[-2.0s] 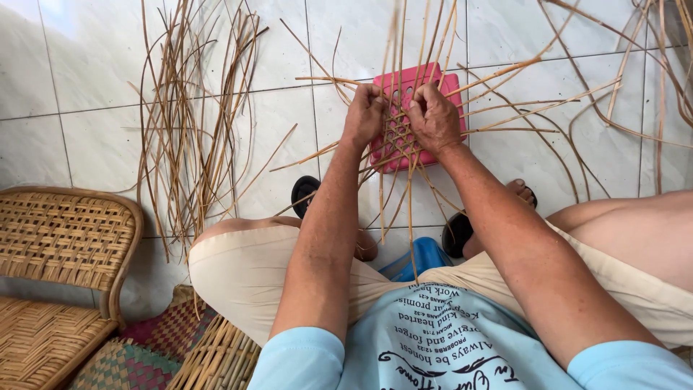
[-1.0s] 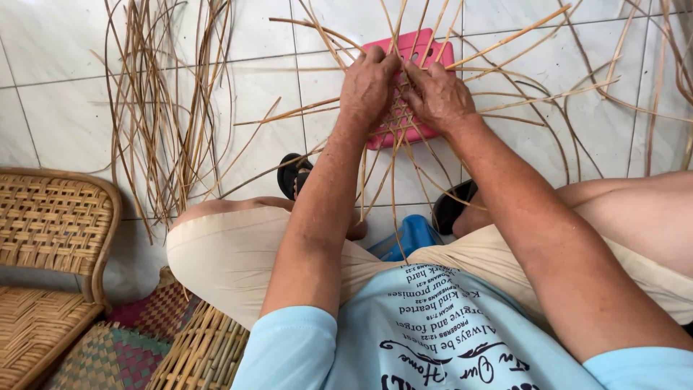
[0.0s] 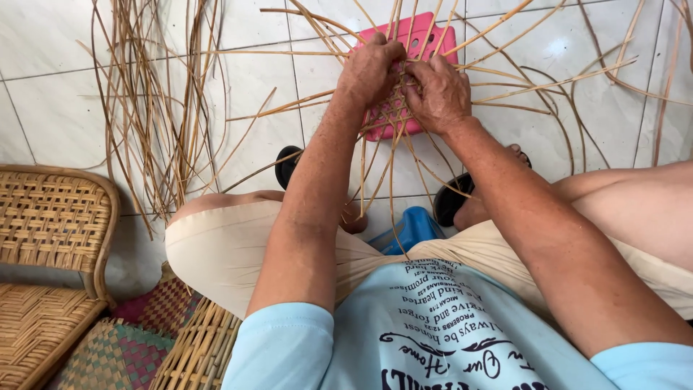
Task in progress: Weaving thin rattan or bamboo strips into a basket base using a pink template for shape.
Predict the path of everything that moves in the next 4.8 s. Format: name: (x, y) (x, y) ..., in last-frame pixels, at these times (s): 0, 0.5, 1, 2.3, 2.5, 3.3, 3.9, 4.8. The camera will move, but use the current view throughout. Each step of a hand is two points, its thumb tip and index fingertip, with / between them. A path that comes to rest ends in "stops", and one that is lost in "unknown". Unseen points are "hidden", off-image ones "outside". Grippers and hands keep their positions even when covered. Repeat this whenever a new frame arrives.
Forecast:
left hand: (401, 61)/(402, 58) (395, 73)/(391, 49) (399, 64)/(392, 59) (398, 68)/(396, 62) (399, 72)/(392, 54) (383, 67)/(390, 58) (386, 69)/(392, 71) (367, 62)/(365, 58)
right hand: (405, 88)/(407, 69) (405, 88)/(409, 51) (406, 87)/(406, 60) (404, 92)/(407, 64) (405, 88)/(409, 61) (401, 89)/(398, 66) (401, 89)/(397, 55) (399, 86)/(392, 55)

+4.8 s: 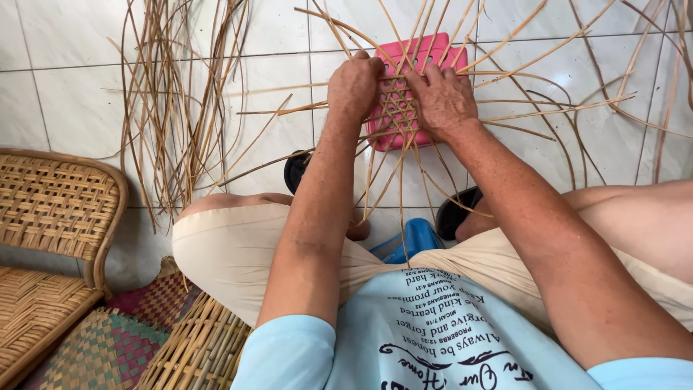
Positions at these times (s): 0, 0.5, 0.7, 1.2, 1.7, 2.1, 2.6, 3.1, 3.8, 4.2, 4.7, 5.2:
left hand: (383, 75)/(381, 71) (376, 68)/(375, 72) (382, 61)/(386, 56) (365, 48)/(375, 31) (343, 33)/outside (371, 92)/(362, 101) (388, 67)/(390, 65) (408, 41)/(407, 39) (412, 42)/(388, 43) (392, 52)/(375, 52) (387, 70)/(371, 73) (355, 97)/(338, 91)
right hand: (412, 99)/(407, 69) (413, 99)/(408, 68) (412, 97)/(408, 66) (418, 103)/(408, 68) (422, 103)/(408, 68) (423, 105)/(408, 67) (421, 106)/(407, 67) (419, 106)/(407, 71) (412, 111)/(405, 74) (415, 115)/(406, 68) (405, 94)/(408, 69) (422, 105)/(407, 64)

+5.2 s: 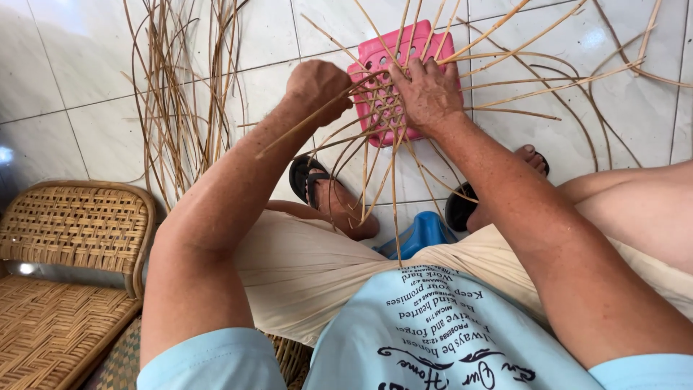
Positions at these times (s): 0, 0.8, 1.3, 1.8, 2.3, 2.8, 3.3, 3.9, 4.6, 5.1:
left hand: (340, 103)/(322, 100) (333, 60)/(331, 46) (368, 64)/(355, 70) (355, 79)/(354, 70) (351, 89)/(343, 85) (393, 82)/(384, 81) (383, 70)/(375, 74) (369, 87)/(377, 54) (376, 83)/(379, 62) (365, 76)/(370, 64)
right hand: (412, 101)/(391, 62) (404, 101)/(389, 66) (405, 104)/(387, 68) (402, 107)/(388, 72) (401, 108)/(386, 67) (396, 100)/(386, 71) (399, 97)/(389, 79) (402, 92)/(391, 67) (403, 90)/(393, 68) (392, 97)/(372, 73)

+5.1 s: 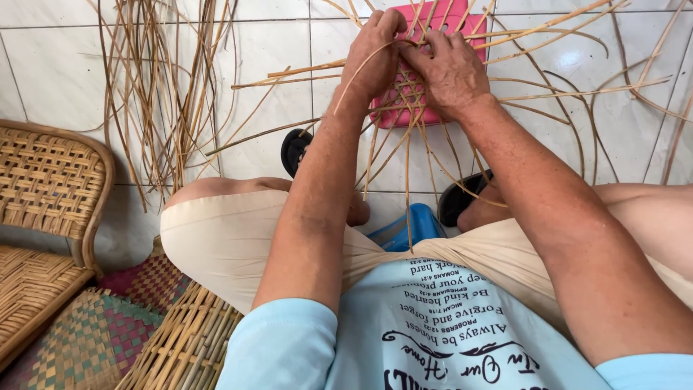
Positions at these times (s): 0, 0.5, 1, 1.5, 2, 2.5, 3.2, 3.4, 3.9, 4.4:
woven rattan basket base: (409, 87) (412, 86) (409, 86) (407, 86) (403, 81) (407, 81) (403, 73) (406, 79) stops
left hand: (390, 47)/(399, 34) (406, 71)/(404, 61) (402, 53)/(403, 43) (400, 53)/(394, 49) (372, 46)/(365, 38) (384, 20)/(373, 20) unknown
right hand: (414, 76)/(399, 45) (422, 68)/(402, 46) (422, 69)/(407, 48) (429, 76)/(407, 44) (430, 79)/(405, 44) (429, 82)/(406, 42) (425, 79)/(405, 39) (425, 79)/(407, 40) (425, 73)/(407, 43) (422, 80)/(408, 39)

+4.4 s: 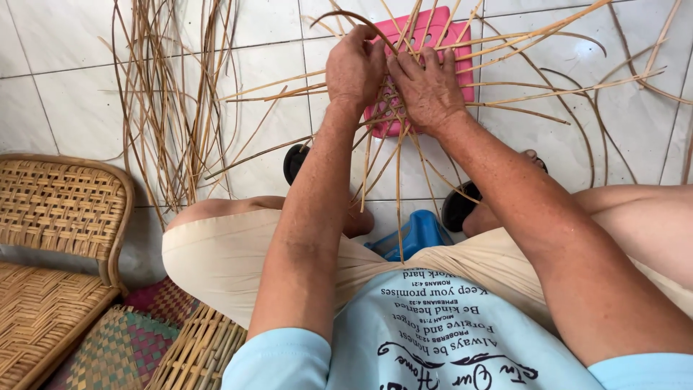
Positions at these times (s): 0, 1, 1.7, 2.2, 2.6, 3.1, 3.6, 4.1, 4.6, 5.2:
left hand: (384, 42)/(379, 43) (396, 61)/(375, 59) (404, 33)/(400, 22) (389, 58)/(391, 52) (400, 45)/(395, 49) (391, 42)/(393, 41) (431, 32)/(439, 29) (403, 17)/(400, 9) outside (411, 14)/outside
right hand: (410, 93)/(392, 55) (409, 97)/(394, 66) (406, 98)/(390, 58) (410, 95)/(393, 66) (407, 99)/(391, 63) (410, 94)/(391, 61) (407, 91)/(402, 66) (408, 93)/(405, 57) stops

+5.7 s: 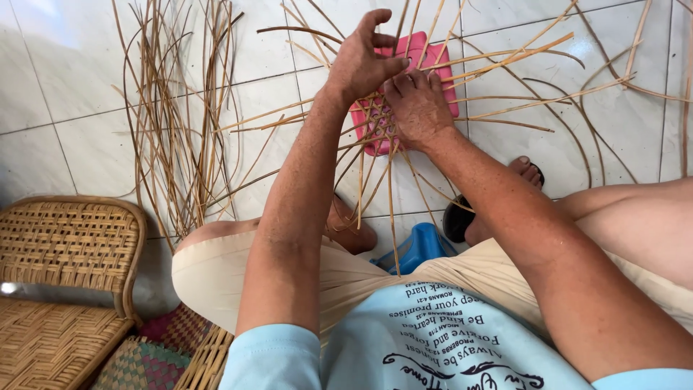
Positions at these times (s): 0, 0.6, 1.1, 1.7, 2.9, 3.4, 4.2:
woven rattan basket base: (382, 117) (390, 107) (386, 108) (386, 107) (392, 103) (389, 101) (390, 92)
left hand: (403, 63)/(388, 23) (381, 104)/(376, 77) (381, 106)/(375, 79) (380, 106)/(376, 83) (383, 103)/(373, 79) (380, 104)/(375, 78) (391, 109)/(376, 70)
right hand: (397, 111)/(389, 82) (400, 94)/(394, 69) (400, 100)/(382, 71) (400, 99)/(386, 75) (400, 97)/(393, 63) (397, 102)/(397, 74) (387, 89)/(382, 61)

